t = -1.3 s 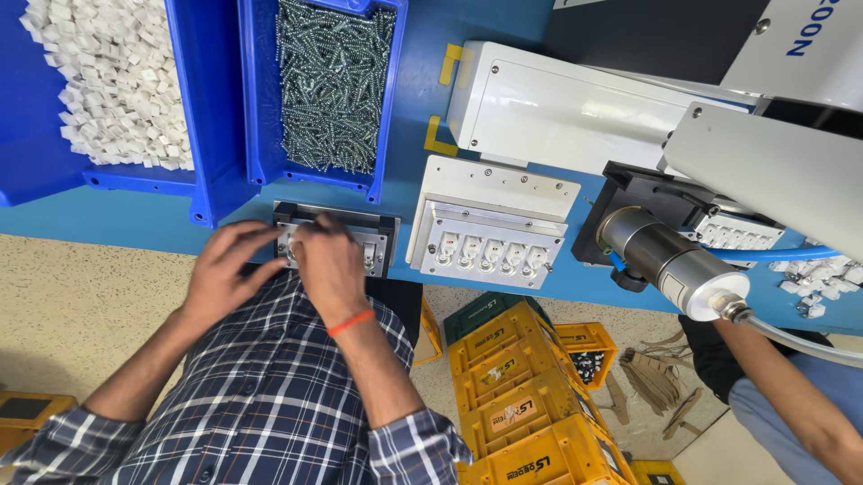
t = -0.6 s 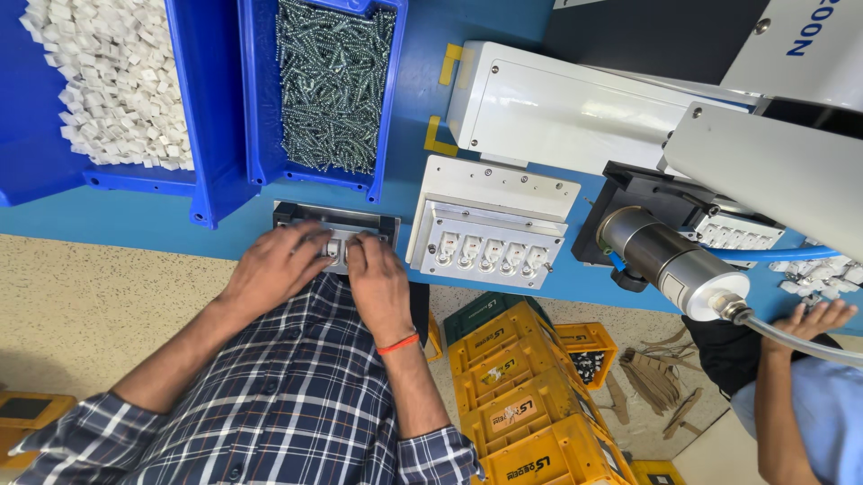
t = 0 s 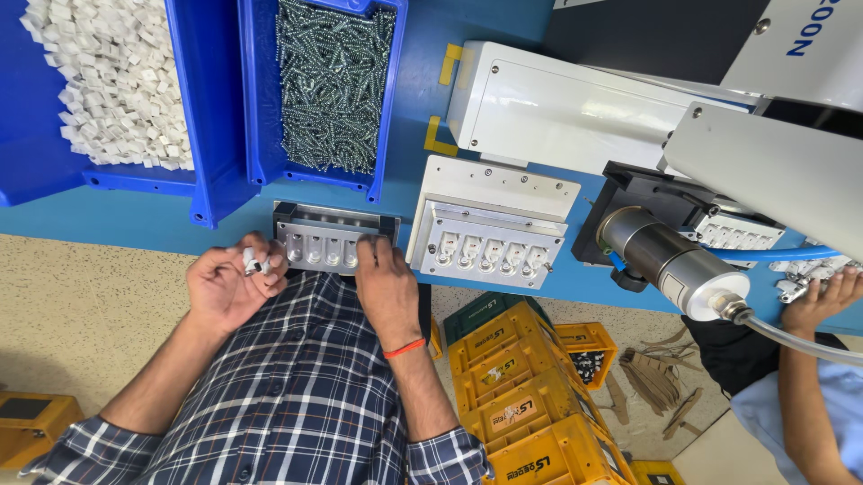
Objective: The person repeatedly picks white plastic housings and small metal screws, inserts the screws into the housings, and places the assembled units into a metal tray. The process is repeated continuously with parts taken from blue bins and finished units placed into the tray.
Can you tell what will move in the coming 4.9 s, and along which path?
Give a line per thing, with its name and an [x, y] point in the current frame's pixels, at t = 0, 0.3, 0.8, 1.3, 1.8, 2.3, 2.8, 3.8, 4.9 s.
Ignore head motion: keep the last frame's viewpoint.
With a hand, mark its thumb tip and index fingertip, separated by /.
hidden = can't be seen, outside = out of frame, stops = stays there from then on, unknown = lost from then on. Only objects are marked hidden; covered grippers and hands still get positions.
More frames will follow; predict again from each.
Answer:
metal tray with five slots: [332, 249] [332, 249] [332, 249] [335, 246] [562, 298] hidden hidden hidden hidden
metal tray with five white housings: [491, 252] [491, 252] [491, 252] [491, 252] [491, 252] [498, 253] [498, 256] [313, 279] [340, 249]
metal tray with five white housings: hidden hidden hidden hidden hidden hidden [641, 285] [494, 262] [499, 252]
bunch of white plastic housings: [256, 263] [234, 269] [17, 225] hidden hidden hidden hidden hidden hidden
left hand: [232, 251]/[255, 265] [195, 244]/[239, 237] [123, 225]/[130, 209] [198, 211]/[196, 197] [397, 329]/[396, 288] [476, 259]/[502, 230] [471, 248]/[497, 228] [306, 306]/[301, 254] [337, 287]/[330, 253]
right hand: [365, 262]/[367, 243] [302, 301]/[313, 292] [182, 271]/[152, 251] [307, 250]/[297, 222] [558, 311]/[578, 285] [656, 305]/[671, 285] [655, 292]/[670, 279] [499, 287]/[510, 227] [722, 163]/[750, 148]

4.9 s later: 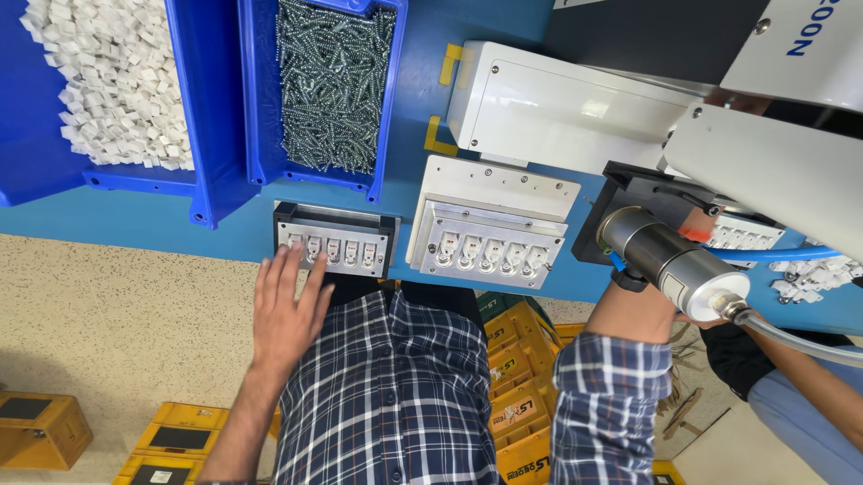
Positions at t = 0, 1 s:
left hand: [329, 288]/[322, 254] [342, 122]/[356, 85]
right hand: [708, 162]/[736, 148] [490, 280]/[508, 267]

